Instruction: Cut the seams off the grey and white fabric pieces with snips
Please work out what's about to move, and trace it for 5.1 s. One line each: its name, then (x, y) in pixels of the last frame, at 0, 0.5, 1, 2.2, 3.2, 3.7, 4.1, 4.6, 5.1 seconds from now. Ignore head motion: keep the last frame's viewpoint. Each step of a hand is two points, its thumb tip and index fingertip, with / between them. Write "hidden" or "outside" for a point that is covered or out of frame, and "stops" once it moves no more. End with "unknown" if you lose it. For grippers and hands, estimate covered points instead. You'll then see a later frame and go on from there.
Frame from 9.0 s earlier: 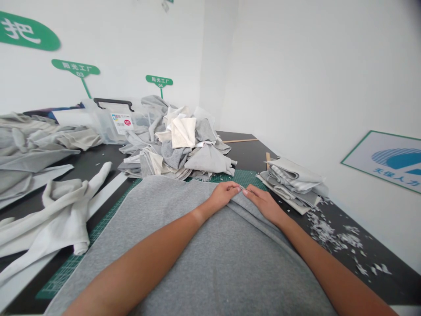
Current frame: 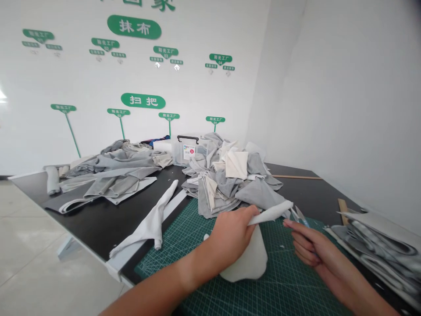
curved grey fabric piece with white backing: (251, 248) (242, 260) (249, 258) (263, 269) (283, 291) (286, 288) (287, 290) (277, 280) (276, 280)
blue-handled thread snips: (299, 218) (308, 234) (304, 242) (318, 270) (250, 235) (255, 232) stops
left hand: (258, 222)/(261, 218) (261, 227)/(256, 241) (270, 245)/(270, 237) (224, 235)/(227, 236) (239, 235)/(241, 224) (239, 225)/(244, 221) (243, 225)/(246, 227) (242, 229)/(247, 223) (246, 229)/(245, 227)
right hand: (287, 222)/(301, 242) (291, 239)/(287, 233) (286, 246)/(284, 237) (308, 272)/(316, 280) (246, 234)/(246, 231) (251, 230)/(250, 230) (249, 233)/(250, 231) (251, 231)/(248, 230) (249, 231)/(247, 230)

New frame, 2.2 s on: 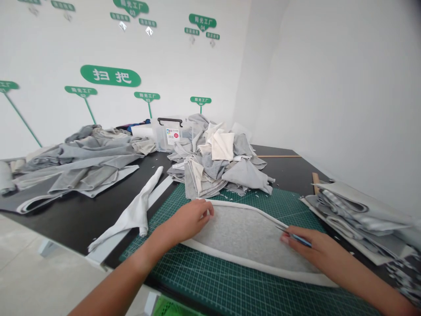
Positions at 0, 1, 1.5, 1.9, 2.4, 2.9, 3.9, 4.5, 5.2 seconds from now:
curved grey fabric piece with white backing: (247, 241) (264, 256) (267, 254) (267, 255) (259, 248) (258, 248) (262, 253) (265, 256) (269, 259)
blue-handled thread snips: (294, 235) (236, 212) (240, 210) (239, 212) (241, 211) (240, 210) (241, 210) (242, 210) (244, 208)
left hand: (210, 216)/(214, 216) (225, 214)/(227, 203) (226, 205)/(230, 200) (229, 204)/(232, 206) (228, 208)/(232, 202) (231, 208)/(231, 206) (232, 207)/(233, 205) (232, 206)/(235, 204) (233, 209)/(232, 212)
right hand: (286, 238)/(291, 243) (232, 212)/(232, 210) (237, 208)/(236, 208) (235, 211)/(236, 209) (237, 209)/(234, 208) (235, 210)/(233, 208) (235, 209)/(230, 211) (236, 208)/(231, 210) (238, 204)/(235, 204)

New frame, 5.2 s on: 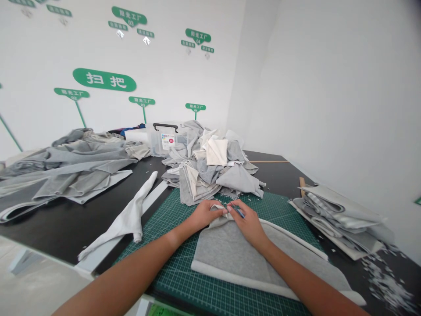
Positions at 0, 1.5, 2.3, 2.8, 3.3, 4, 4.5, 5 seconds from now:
blue-handled thread snips: (237, 210) (235, 213) (239, 208) (239, 208) (242, 205) (240, 208) (235, 208) (228, 212)
right hand: (231, 207)/(229, 207) (230, 209)/(226, 210) (231, 204)/(229, 209) (232, 204)/(231, 209) (232, 204)/(231, 210) (233, 206)/(231, 211) (231, 208)/(229, 215) (230, 210)/(232, 222)

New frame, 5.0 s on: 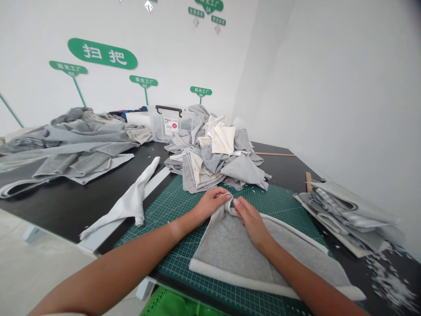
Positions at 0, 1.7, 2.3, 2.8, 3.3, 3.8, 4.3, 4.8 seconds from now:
curved grey fabric piece with white backing: (260, 253) (260, 252) (260, 253) (255, 247) (221, 240) (228, 243) stops
blue-handled thread snips: (234, 202) hidden hidden (243, 204) (264, 213) (278, 210) stops
left hand: (233, 196)/(232, 197) (233, 198)/(231, 201) (234, 199)/(234, 200) (214, 186)/(214, 188) (174, 191)/(180, 193) (252, 210)/(253, 202) (252, 205)/(250, 211) (265, 211)/(264, 209)
right hand: (237, 201)/(238, 213) (235, 202)/(240, 214) (240, 196)/(239, 207) (236, 204)/(236, 204) (261, 214)/(260, 210) (270, 210)/(269, 216) (270, 214)/(271, 215) (271, 207)/(271, 216)

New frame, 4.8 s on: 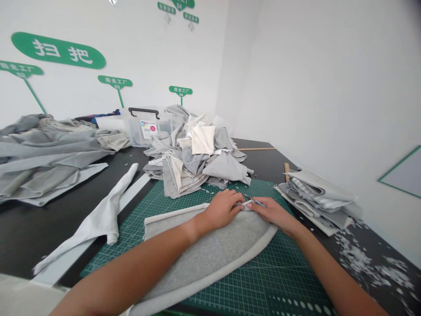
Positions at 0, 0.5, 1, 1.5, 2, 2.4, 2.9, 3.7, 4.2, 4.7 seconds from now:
curved grey fabric piece with white backing: (210, 248) (208, 250) (207, 248) (206, 248) (203, 249) (203, 250) (203, 250) (202, 250) (203, 247) (204, 246)
blue-handled thread snips: (257, 202) (255, 197) (253, 201) (250, 202) (243, 200) (240, 200) (235, 200) (236, 200) (243, 204) (249, 208)
left hand: (244, 208)/(244, 205) (240, 203)/(242, 206) (240, 201)/(238, 206) (236, 197)/(234, 200) (237, 197)/(238, 200) (237, 197)/(237, 200) (238, 200)/(239, 201) (237, 200)/(237, 203) (236, 196)/(236, 199) (235, 174)/(236, 176)
right hand: (249, 203)/(251, 211) (247, 200)/(247, 202) (245, 200)/(248, 208) (242, 201)/(242, 206) (241, 201)/(240, 206) (241, 200)/(243, 210) (240, 202)/(241, 210) (240, 203)/(241, 211) (242, 199)/(242, 205) (243, 208)/(243, 212)

